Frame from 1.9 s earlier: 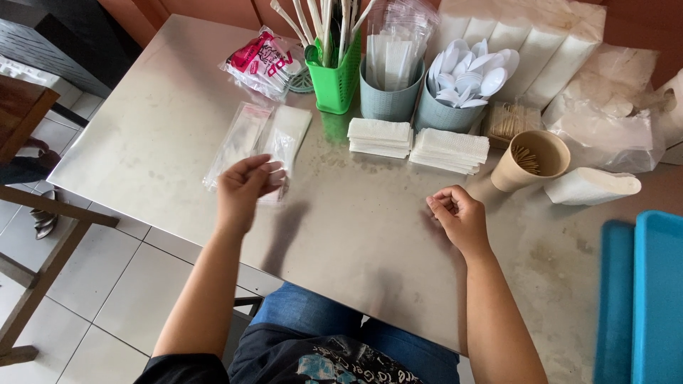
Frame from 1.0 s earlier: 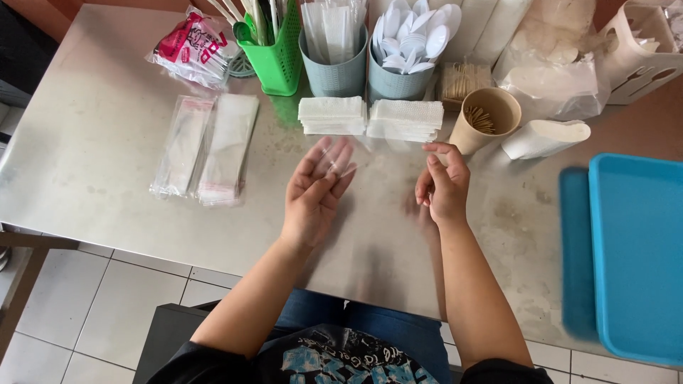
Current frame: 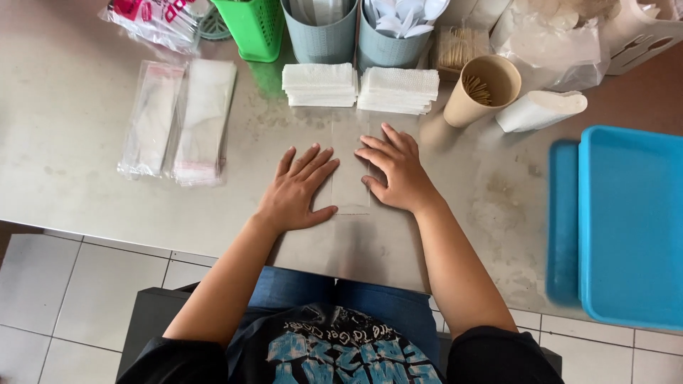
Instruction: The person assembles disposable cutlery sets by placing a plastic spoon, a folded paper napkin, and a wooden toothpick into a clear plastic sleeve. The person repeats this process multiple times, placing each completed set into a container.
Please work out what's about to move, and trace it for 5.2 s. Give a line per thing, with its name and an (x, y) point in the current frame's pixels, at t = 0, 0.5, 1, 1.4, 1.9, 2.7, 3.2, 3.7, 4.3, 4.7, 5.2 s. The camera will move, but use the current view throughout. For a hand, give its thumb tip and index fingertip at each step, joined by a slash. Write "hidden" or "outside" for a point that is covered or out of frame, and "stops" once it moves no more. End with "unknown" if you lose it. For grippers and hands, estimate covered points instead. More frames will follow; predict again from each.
white plastic spoon: hidden hidden hidden hidden hidden (409, 34) (409, 34) (409, 34) (408, 31) (411, 27) (419, 19)
left hand: (338, 211)/(338, 162) (339, 220)/(339, 161) (339, 221)/(342, 162) (334, 223)/(339, 164) stops
right hand: (364, 180)/(357, 154) (371, 163)/(372, 143) (438, 132)/(440, 127) (423, 136)/(423, 135) (425, 138)/(423, 138) (428, 50)/(429, 48) (429, 45)/(429, 27) (424, 29)/(420, 29) (395, 37)/(422, 23) (401, 34)/(424, 26) (426, 24)/outside

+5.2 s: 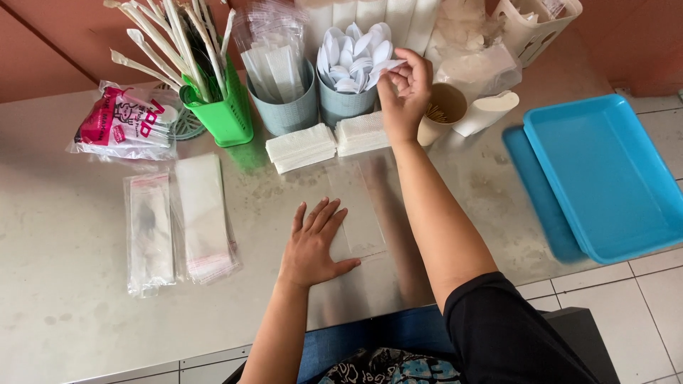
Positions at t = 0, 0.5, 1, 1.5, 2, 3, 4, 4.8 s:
clear plastic sleeve: (359, 212) (359, 212) (359, 212) (359, 212) (359, 212) (352, 212) (352, 217) (347, 204)
white plastic spoon: (380, 71) (389, 76) (432, 78) (404, 216) (393, 277) (391, 240) (354, 162) (345, 194)
left hand: (359, 262)/(344, 211) (358, 263)/(345, 212) (360, 263)/(346, 212) (360, 257)/(346, 208) (363, 257)/(347, 207) (353, 233)/(343, 232) (353, 189)/(357, 185) (329, 174)/(343, 176)
right hand: (386, 74)/(396, 54) (377, 81)/(387, 76) (422, 85)/(421, 84) (406, 225)/(397, 226) (395, 277)/(398, 297) (404, 257)/(397, 248) (352, 134)/(358, 111) (336, 172)/(338, 144)

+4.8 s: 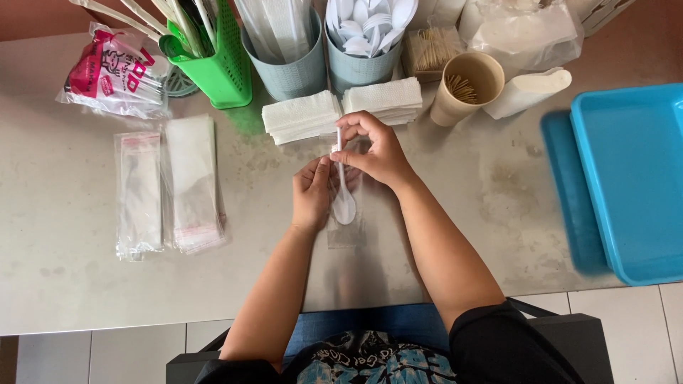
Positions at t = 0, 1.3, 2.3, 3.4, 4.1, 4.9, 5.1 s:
clear plastic sleeve: (344, 192) (355, 187) (358, 211) (361, 215) (361, 215) (361, 215) (357, 207)
white plastic spoon: (341, 181) (355, 195) (358, 221) (360, 226) (360, 226) (360, 226) (358, 209)
left hand: (327, 156)/(343, 160) (361, 182)/(371, 169) (358, 190)/(323, 141) (371, 105)/(370, 106) (376, 90)/(382, 88) (366, 192)/(345, 153) (405, 263)/(390, 234)
right hand: (332, 157)/(338, 125) (350, 140)/(353, 136) (335, 174)/(342, 159) (373, 182)/(386, 178) (377, 180)/(387, 176) (386, 137)/(383, 126) (391, 134)/(387, 123)

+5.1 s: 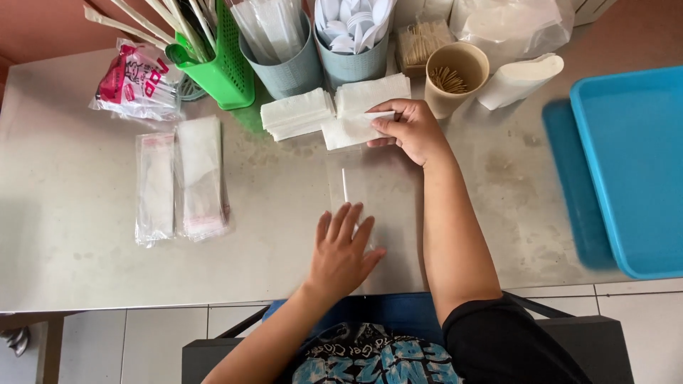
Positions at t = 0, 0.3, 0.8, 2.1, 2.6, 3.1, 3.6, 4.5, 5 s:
clear plastic sleeve: (346, 196) (348, 196) (340, 186) (316, 147) (325, 147) stops
white plastic spoon: (347, 198) (345, 201) (331, 192) (304, 148) (311, 146) stops
folded white paper napkin: (356, 130) (360, 126) (365, 126) (393, 131) (395, 121) (362, 135) (348, 139) (332, 141) (318, 146)
left hand: (386, 248)/(371, 219) (337, 243)/(349, 232) (322, 210)/(300, 197) (259, 148)/(274, 145) (270, 148)/(282, 139) stops
right hand: (372, 123)/(369, 113) (376, 117)/(372, 108) (381, 117)/(379, 107) (413, 121)/(412, 114) (414, 114)/(413, 105) (379, 128)/(388, 125) (372, 138)/(380, 133) (361, 136)/(363, 129) (348, 143)/(350, 135)

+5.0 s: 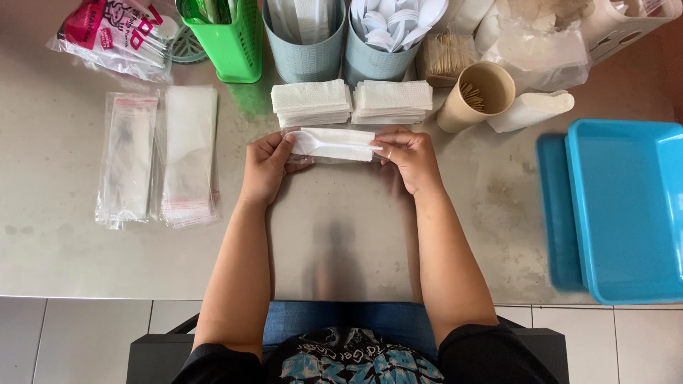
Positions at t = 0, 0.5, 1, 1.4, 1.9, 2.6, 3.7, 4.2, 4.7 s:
clear plastic sleeve: (346, 146) (346, 147) (343, 124) (362, 124) (338, 145) (350, 191) (360, 206) stops
white plastic spoon: (332, 144) (332, 144) (328, 129) (353, 140) (340, 163) (354, 208) (363, 219) stops
folded white paper napkin: (337, 144) (336, 143) (334, 126) (353, 135) (341, 153) (350, 198) (354, 207) stops
brown paper cup of toothpicks: (479, 95) (479, 95) (479, 95) (479, 95) (479, 95) (479, 95) (484, 94) (490, 108) (481, 117)
left hand: (289, 135)/(301, 132) (288, 136)/(299, 132) (287, 139)/(296, 131) (329, 172)/(323, 154) (338, 178)/(334, 172) (349, 180)/(325, 137) (321, 151)/(323, 149) (379, 168)/(378, 160) (432, 113)/(445, 116)
right hand: (371, 146)/(374, 138) (377, 143)/(377, 137) (354, 144)/(374, 115) (366, 135)/(372, 127) (349, 154)/(357, 152) (346, 190)/(359, 180) (442, 124)/(491, 104) (458, 109)/(517, 86) (455, 113)/(506, 92)

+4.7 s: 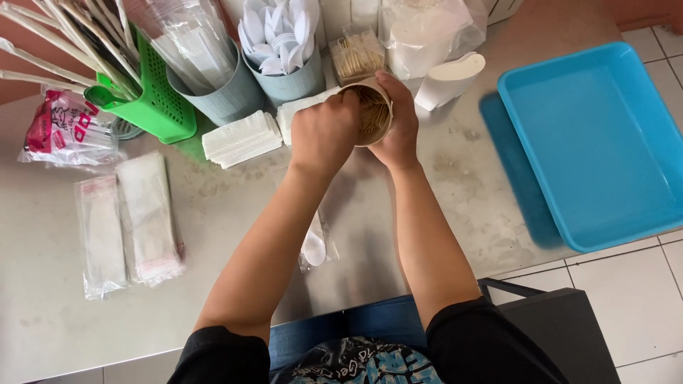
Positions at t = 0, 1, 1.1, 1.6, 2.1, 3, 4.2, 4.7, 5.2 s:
clear plastic sleeve: (317, 229) (317, 229) (317, 229) (317, 229) (317, 229) (301, 217) (238, 194) (236, 200) (238, 202)
white plastic spoon: (313, 243) (313, 243) (313, 243) (313, 243) (313, 243) (300, 230) (246, 201) (246, 206) (247, 208)
folded white paper napkin: (317, 227) (317, 227) (317, 227) (317, 227) (317, 227) (306, 219) (253, 195) (251, 200) (252, 202)
brown paper cup of toothpicks: (365, 113) (369, 114) (369, 113) (387, 85) (383, 82) (372, 87) stops
wooden toothpick: hidden hidden hidden (293, 121) (244, 159) (201, 182) (123, 187) (151, 196) (171, 198)
left hand: (332, 120)/(341, 120) (340, 109)/(348, 115) (343, 106)/(348, 111) (268, 133)/(274, 134) (239, 175)/(246, 176) (191, 195)/(201, 195) (92, 199)/(95, 205) (123, 202)/(123, 207) (141, 198)/(140, 204)
right hand: (350, 114)/(380, 82) (355, 111)/(379, 83) (357, 110)/(381, 83) (365, 112)/(409, 75) (367, 114)/(410, 99) (301, 258)/(318, 230) (266, 221)/(258, 209) stops

